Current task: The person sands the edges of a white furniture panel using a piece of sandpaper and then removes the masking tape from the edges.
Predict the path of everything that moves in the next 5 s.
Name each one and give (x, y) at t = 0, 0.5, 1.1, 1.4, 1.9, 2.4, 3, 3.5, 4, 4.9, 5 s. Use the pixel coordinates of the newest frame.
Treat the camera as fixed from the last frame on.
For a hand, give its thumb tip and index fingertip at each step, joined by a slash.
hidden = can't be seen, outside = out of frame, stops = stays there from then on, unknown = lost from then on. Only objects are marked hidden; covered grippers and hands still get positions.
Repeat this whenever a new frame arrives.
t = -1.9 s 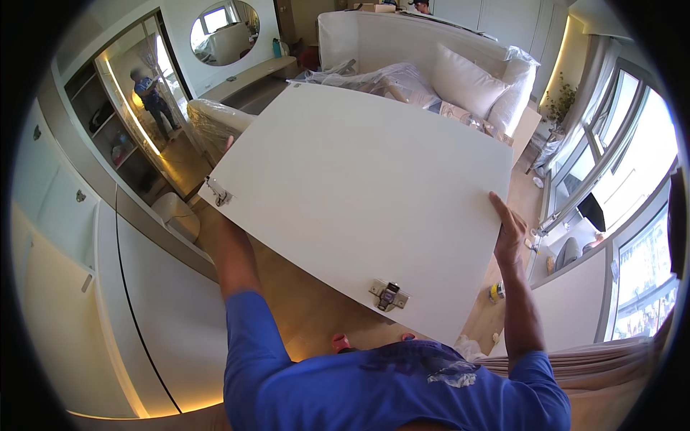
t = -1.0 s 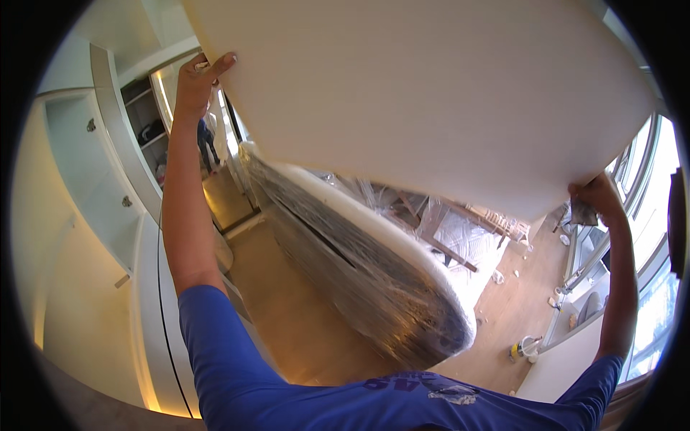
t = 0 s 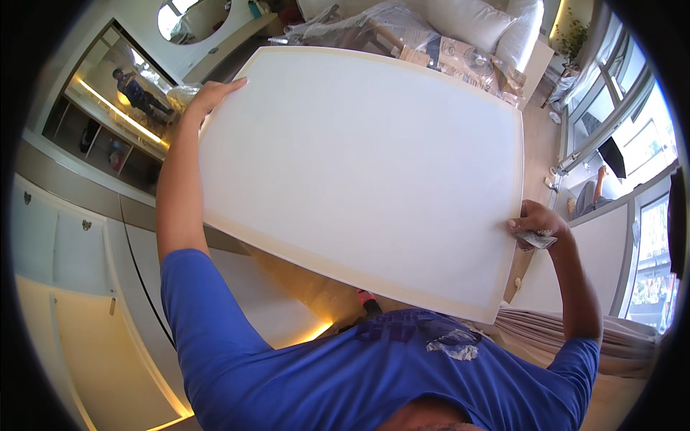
white cabinet door panel: (372, 172) (364, 185) (372, 173) (392, 185) (433, 182) (411, 183) (402, 178) (393, 172) (397, 171) (421, 199) (420, 200)
gray sandpaper piece: (537, 239) (548, 234) (549, 241) (527, 240) (509, 243) (534, 172) (493, 227) (515, 143) (523, 110) (480, 277) (468, 302)
crumpled masking tape strip: (181, 178) (230, 225) (285, 270) (382, 311) (432, 332) (445, 312) (437, 318) (428, 320) (432, 317) (431, 321) (419, 321)
left hand: (247, 82)/(240, 96) (241, 93)/(216, 104) (254, 248)/(237, 234) (353, 273)/(359, 266) (385, 274)/(386, 241) (376, 281)/(378, 243) (370, 285)/(369, 244) (358, 285)/(362, 243) (361, 284)/(365, 245) (366, 268)/(385, 256) (366, 267)/(384, 258)
right hand: (506, 223)/(512, 231) (520, 214)/(513, 219) (520, 217)/(516, 220) (500, 216)/(493, 223) (502, 224)/(481, 229) (542, 168)/(542, 152) (491, 248)/(502, 242) (508, 162)/(516, 147) (519, 128)/(522, 112) (495, 298)/(488, 298) (485, 324)/(477, 325)

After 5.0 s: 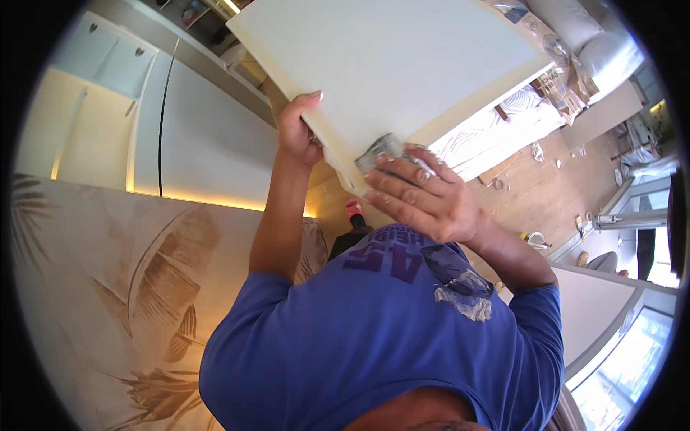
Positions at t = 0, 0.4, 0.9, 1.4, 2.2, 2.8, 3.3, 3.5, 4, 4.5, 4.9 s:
white cabinet door panel: (388, 59) (389, 61) (384, 60) (385, 54) (391, 58) (386, 68) (380, 70) (375, 74) (378, 78) (378, 83) (375, 89)
gray sandpaper piece: (382, 154) (363, 172) (392, 142) (566, 66) outside outside outside outside outside outside (521, 37)
crumpled masking tape strip: (343, 179) (335, 165) hidden hidden hidden hidden hidden hidden hidden hidden hidden
left hand: (313, 92)/(335, 94) (317, 92)/(329, 104) (309, 103)/(332, 94) (301, 106)/(324, 91) (290, 131)/(312, 115) (285, 156)/(282, 165) (287, 158)/(279, 178) (281, 171)/(276, 189) (277, 170)/(268, 184) (275, 164)/(269, 171) (271, 161)/(267, 162)
right hand: (396, 204)/(380, 188) (388, 212)/(374, 208) (427, 181)/(405, 167) (571, 79)/(569, 63) outside outside outside outside outside outside (536, 51)/(520, 35)

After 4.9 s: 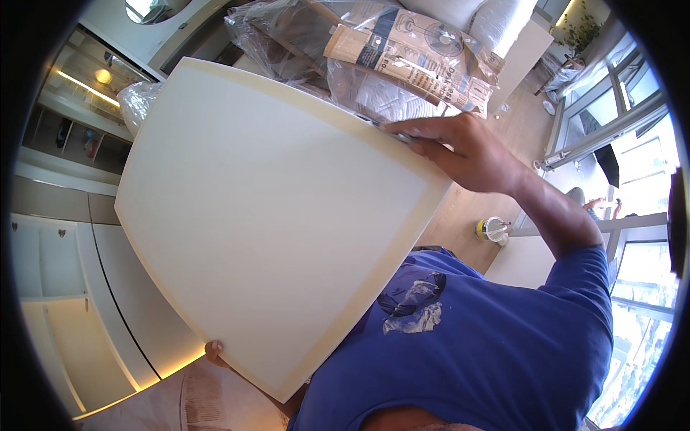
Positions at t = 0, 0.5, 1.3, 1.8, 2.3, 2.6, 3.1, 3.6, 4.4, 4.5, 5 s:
white cabinet door panel: (270, 215) (271, 213) (262, 212) (245, 223) (243, 234) (247, 226) (229, 240) (231, 243) (224, 249) (220, 257) (217, 253)
gray sandpaper piece: (390, 130) (466, 143) (214, 66) (183, 58) (133, 157) (178, 70) (161, 101) (118, 191) (126, 169) (119, 186) (139, 248)
left hand: (222, 339)/(219, 337) (224, 341)/(221, 334) (233, 344)/(229, 324) (231, 334)/(230, 305) (233, 330)/(233, 300) (231, 329)/(232, 300) (230, 327)/(238, 299) (238, 317)/(248, 298) (232, 321)/(243, 303) (229, 321)/(241, 302) (230, 316)/(241, 294)
right hand: (416, 143)/(389, 126) (499, 163)/(475, 152) (239, 55)/(220, 63) (188, 54)/(180, 61) (140, 145)/(134, 152) (183, 69)/(174, 74) (165, 95)/(163, 95) (122, 189)/(119, 190) (129, 162)/(124, 168) (122, 176)/(119, 183) (146, 232)/(142, 249)

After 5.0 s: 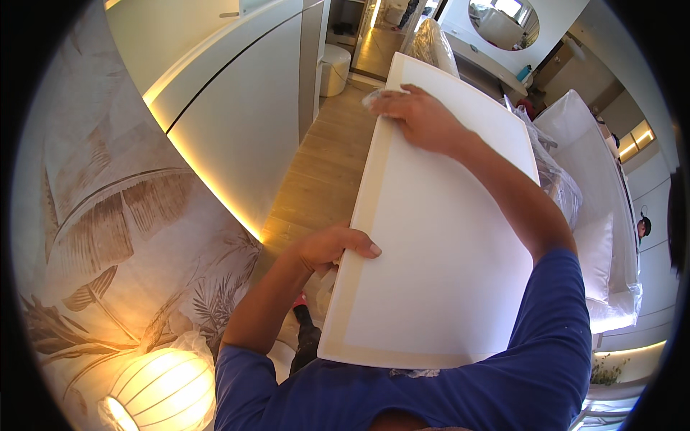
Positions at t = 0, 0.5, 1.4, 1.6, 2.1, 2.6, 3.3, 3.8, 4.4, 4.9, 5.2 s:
gray sandpaper piece: (376, 101) (401, 57) hidden hidden (405, 48) (402, 63) (393, 98) (387, 100) (379, 107) (387, 111) (365, 111)
crumpled masking tape strip: (327, 286) (326, 286) (329, 280) (329, 279) (327, 278) (327, 275) (322, 273) (335, 225) (326, 140) (288, 239) hidden
left hand: (373, 248)/(381, 245) (369, 248)/(378, 246) (374, 249)/(381, 246) (375, 248)/(382, 246) (374, 238)/(373, 247) (373, 241)/(376, 244) (368, 234)/(371, 238) (344, 186)/(366, 200) (331, 91)/(342, 91) (300, 207)/(295, 203) (310, 305)/(307, 295)
right hand: (399, 111)/(375, 105) (410, 64)/(397, 58) (395, 117)/(383, 119) (394, 107)/(382, 108) (417, 50)/(404, 47) (398, 116)/(384, 117) (408, 99)/(400, 92) (402, 101)/(394, 99) (397, 106)/(393, 103) (398, 111)/(394, 106) (382, 108)/(380, 103)

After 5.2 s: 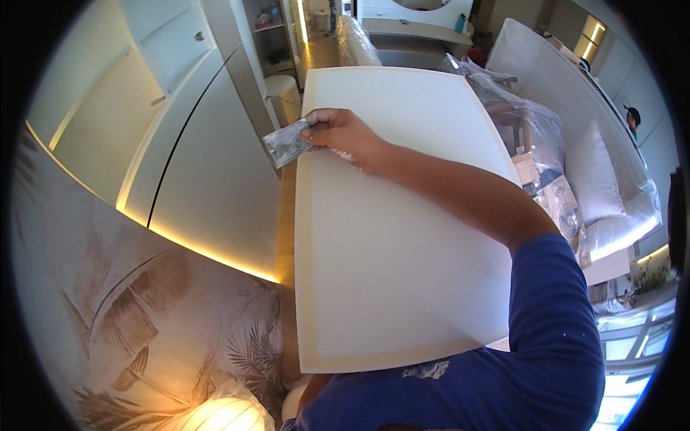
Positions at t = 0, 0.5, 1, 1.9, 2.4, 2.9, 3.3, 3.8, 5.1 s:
white cabinet door panel: (404, 215) (406, 210) (402, 213) (396, 225) (390, 226) (391, 224) (390, 222) (393, 226) (395, 227)
gray sandpaper piece: (289, 142) (293, 142) (304, 143) (313, 129) stops
crumpled masking tape strip: hidden hidden hidden (222, 237) (240, 283) (242, 284) (249, 259) (253, 279) (250, 262)
left hand: (335, 324)/(330, 316) (334, 325)/(327, 311) (338, 327)/(330, 308) (213, 252)/(200, 243) (223, 269)/(185, 250) (225, 274)/(159, 245) (236, 245)/(191, 229) (237, 259)/(209, 239) (238, 281)/(217, 269)
right hand: (301, 133)/(300, 128) (304, 135)/(302, 131) (315, 136)/(313, 131) (325, 124)/(321, 117) (325, 124)/(322, 116) (321, 125)/(317, 122) (320, 127)/(317, 124) (320, 126)/(316, 122) (324, 125)/(321, 121)

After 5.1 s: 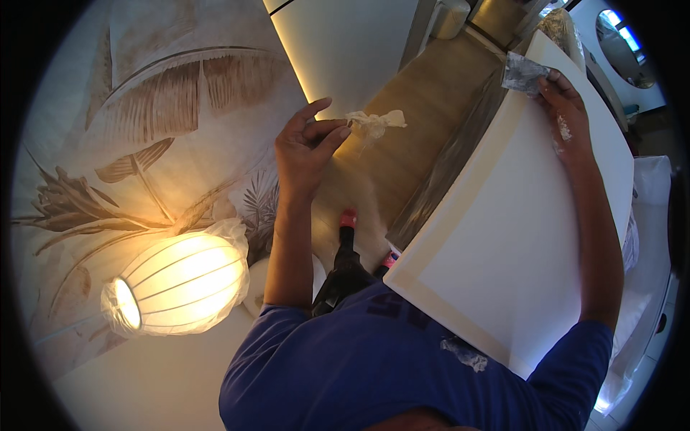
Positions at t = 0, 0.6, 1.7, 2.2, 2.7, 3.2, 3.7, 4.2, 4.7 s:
white cabinet door panel: (523, 210) (541, 209) (532, 200) (529, 204) (534, 208) (538, 211) (532, 209) stops
gray sandpaper piece: (525, 75) (523, 100) (509, 101) (508, 94) (511, 82) (498, 50) (478, 155) (497, 125) (490, 125)
crumpled masking tape strip: (374, 123) (538, 47) (499, 67) (354, 182) hidden hidden hidden hidden hidden
left hand: (346, 132)/(327, 104) (528, 75)/(525, 31) (501, 58)/(505, 45) (345, 173)/(338, 178) (341, 207)/(333, 212) (490, 63)/(503, 50) (433, 157)/(484, 164) (464, 125)/(502, 126) (456, 145)/(488, 131)
right hand: (542, 81)/(541, 75) (532, 72)/(522, 64) (519, 73)/(509, 71) (517, 68)/(511, 69) (526, 78)/(525, 70) (534, 72)/(532, 69) (541, 70)/(534, 69) (550, 72)/(541, 71) (551, 70)/(543, 69)

